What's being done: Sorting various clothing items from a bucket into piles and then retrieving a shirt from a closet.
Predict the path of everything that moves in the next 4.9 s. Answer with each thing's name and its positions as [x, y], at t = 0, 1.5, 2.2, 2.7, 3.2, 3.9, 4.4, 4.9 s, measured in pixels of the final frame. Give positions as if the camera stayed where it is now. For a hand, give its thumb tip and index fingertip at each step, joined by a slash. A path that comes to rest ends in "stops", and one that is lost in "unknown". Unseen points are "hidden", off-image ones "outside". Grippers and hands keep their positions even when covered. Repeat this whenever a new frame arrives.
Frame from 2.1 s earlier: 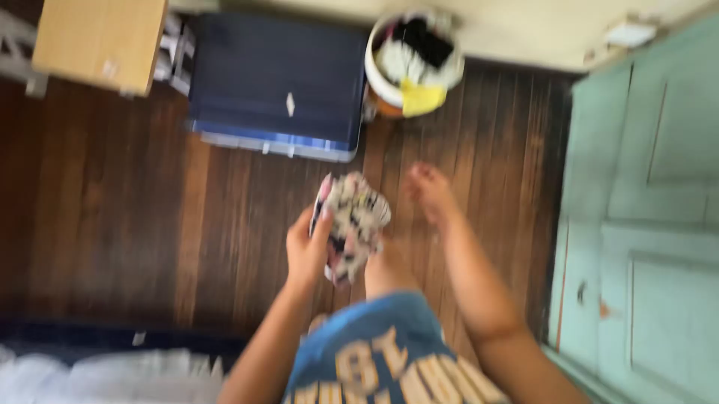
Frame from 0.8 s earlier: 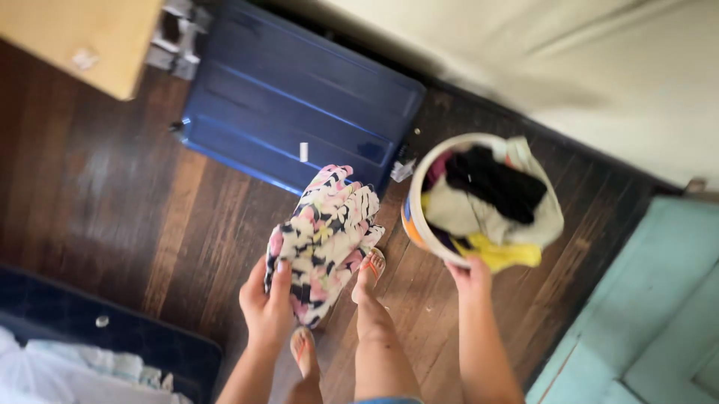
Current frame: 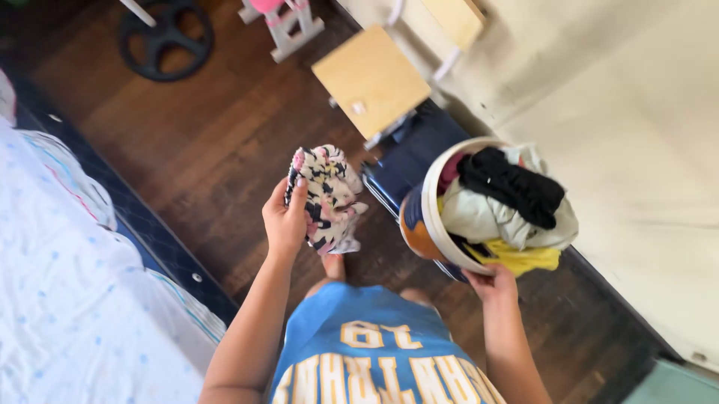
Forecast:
floral patterned garment: [328, 200] outside outside outside outside stops
plastic laundry bucket: [472, 211] [400, 77] [383, 49] stops
black shorts: [511, 186] [511, 186] [511, 186] [511, 186] [511, 186] [409, 75] [432, 0] outside
left hand: [299, 180]/[300, 176] outside outside outside outside [366, 4]/outside outside outside
right hand: [490, 259]/[484, 251] [400, 90]/[421, 111] outside outside [386, 21]/[413, 4] [418, 27]/[428, 24] outside outside

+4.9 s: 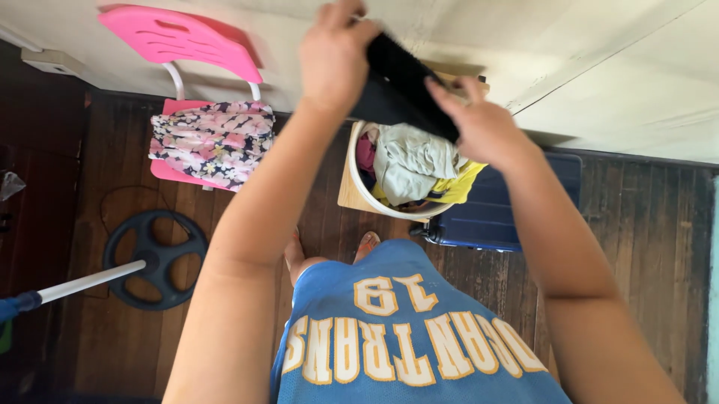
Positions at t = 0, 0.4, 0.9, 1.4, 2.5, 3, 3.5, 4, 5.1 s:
black shorts: [402, 88] [392, 102] [345, 79] [315, 141] [242, 151] [206, 152] stops
pale gray-green shirt: [413, 160] [413, 160] [413, 160] [413, 160] [413, 160] [413, 160] [420, 142] [410, 136] [243, 63]
left hand: [361, 41]/[376, 29] [316, 83]/[325, 88] [265, 61]/[266, 45] [245, 121]/[250, 119] [191, 139]/[188, 124] [255, 160]/[254, 146] [344, 176]/[349, 163] [376, 152]/[370, 146] outside
right hand: [468, 137]/[429, 84] [470, 77]/[460, 61] [422, 46]/[434, 36] [357, 101]/[365, 99] [309, 174]/[304, 159] [352, 178]/[353, 164] [424, 160]/[444, 147] [391, 181]/[401, 168] [342, 60]/[342, 50]

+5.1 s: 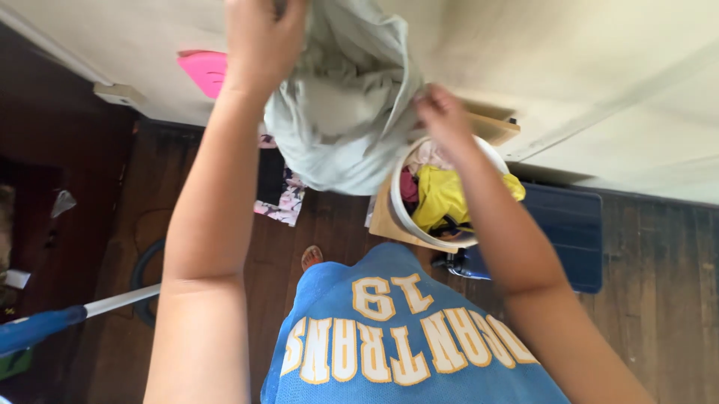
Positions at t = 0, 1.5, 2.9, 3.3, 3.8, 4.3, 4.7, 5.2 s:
pale gray-green shirt: [343, 101] [346, 125] [313, 128] [321, 123] [325, 145] [331, 139] [330, 123] [330, 160]
left hand: outside/[292, 1] [256, 120]/[257, 101] [231, 79]/[206, 72] [235, 103]/[237, 93] [255, 106]/[263, 109] [318, 105]/[323, 103] [317, 122]/[330, 96] [302, 148]/[324, 103]
right hand: [415, 101]/[412, 93] [452, 55]/[450, 52] [421, 113]/[421, 97] [435, 94]/[436, 72] [415, 98]/[422, 104] [358, 109]/[351, 108] [336, 120]/[339, 91] [347, 117]/[333, 104]

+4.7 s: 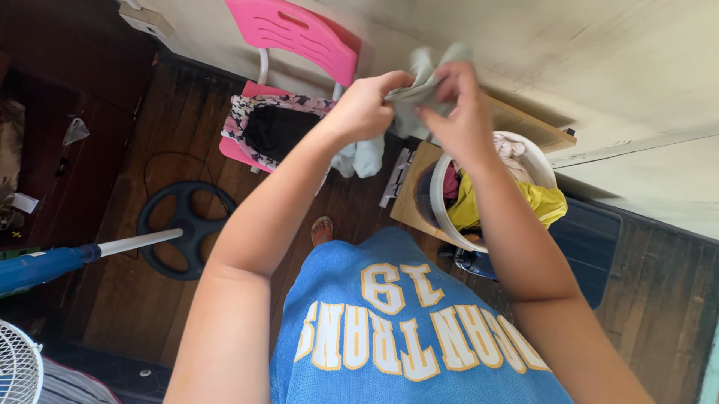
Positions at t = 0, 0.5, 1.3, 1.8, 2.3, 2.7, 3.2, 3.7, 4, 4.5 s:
pale gray-green shirt: [404, 110] [399, 149] [355, 142] [334, 137] [378, 136] [390, 113] [317, 108] [330, 104] [330, 144] [299, 138]
left hand: [389, 105]/[410, 78] [366, 131]/[407, 88] [317, 106]/[327, 79] [314, 95]/[348, 81] [293, 139]/[288, 126] [304, 114]/[315, 87] [277, 23]/[306, 33] [302, 38]/[301, 15] [344, 163]/[337, 149] [266, 138]/[246, 131]
right hand: [414, 109]/[425, 76] [426, 108]/[413, 89] [413, 72]/[401, 83] [338, 146]/[356, 99] [414, 123]/[411, 111] [402, 86]/[395, 85] [287, 31]/[275, 41] [330, 81]/[331, 59] [358, 146]/[368, 133] [295, 117]/[317, 107]

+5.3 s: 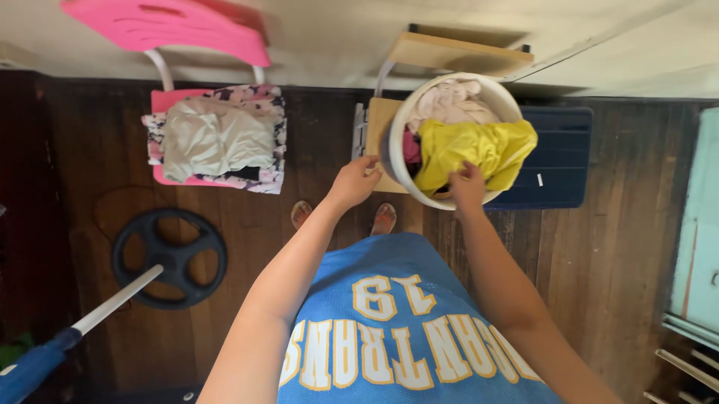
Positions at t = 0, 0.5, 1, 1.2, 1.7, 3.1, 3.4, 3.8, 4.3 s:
yellow shirt with dark trim: [475, 153] [530, 151] [632, 167] outside outside [185, 402] [168, 321] [180, 309] [240, 232]
left hand: [379, 170]/[376, 156] [450, 186]/[444, 174] [486, 185]/[472, 155] [472, 158]/[468, 139] [334, 124]/[343, 99] [155, 217]/[175, 198] [36, 227]/[61, 213] outside [86, 233]/[61, 215]
right hand: [450, 171]/[461, 160] [511, 152]/[526, 152] [502, 147]/[503, 141] [571, 123]/[583, 116] outside [318, 125]/[290, 118] [368, 163]/[352, 138] [385, 78]/[374, 91] [394, 69]/[393, 56]

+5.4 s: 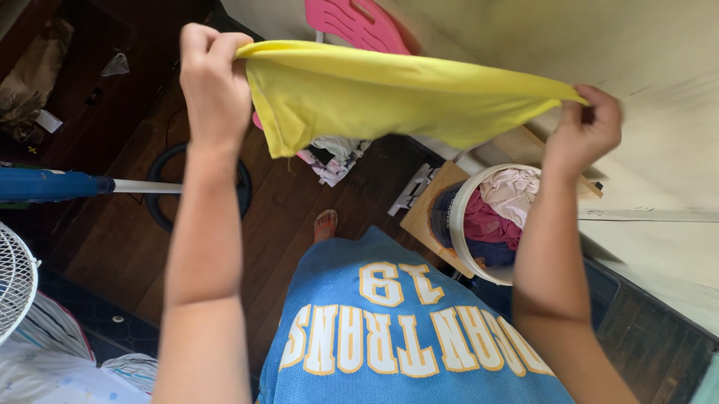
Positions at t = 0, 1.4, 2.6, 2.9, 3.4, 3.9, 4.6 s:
yellow shirt with dark trim: [393, 95] [383, 168] [322, 114] stops
pale pink garment: [511, 193] [511, 193] [511, 193] [511, 193] [511, 193] [527, 188] [666, 225]
left hand: [239, 56]/[245, 40] [341, 168]/[351, 128] [319, 160]/[312, 153] [383, 188]/[379, 175] [443, 219]/[445, 207] [456, 234]/[455, 220] [586, 206]/[582, 189]
right hand: [562, 99]/[573, 89] [436, 162]/[441, 146] [392, 136]/[392, 109] [453, 222]/[457, 210] [497, 251]/[502, 245] [524, 213]/[541, 196] [633, 246]/[614, 207]

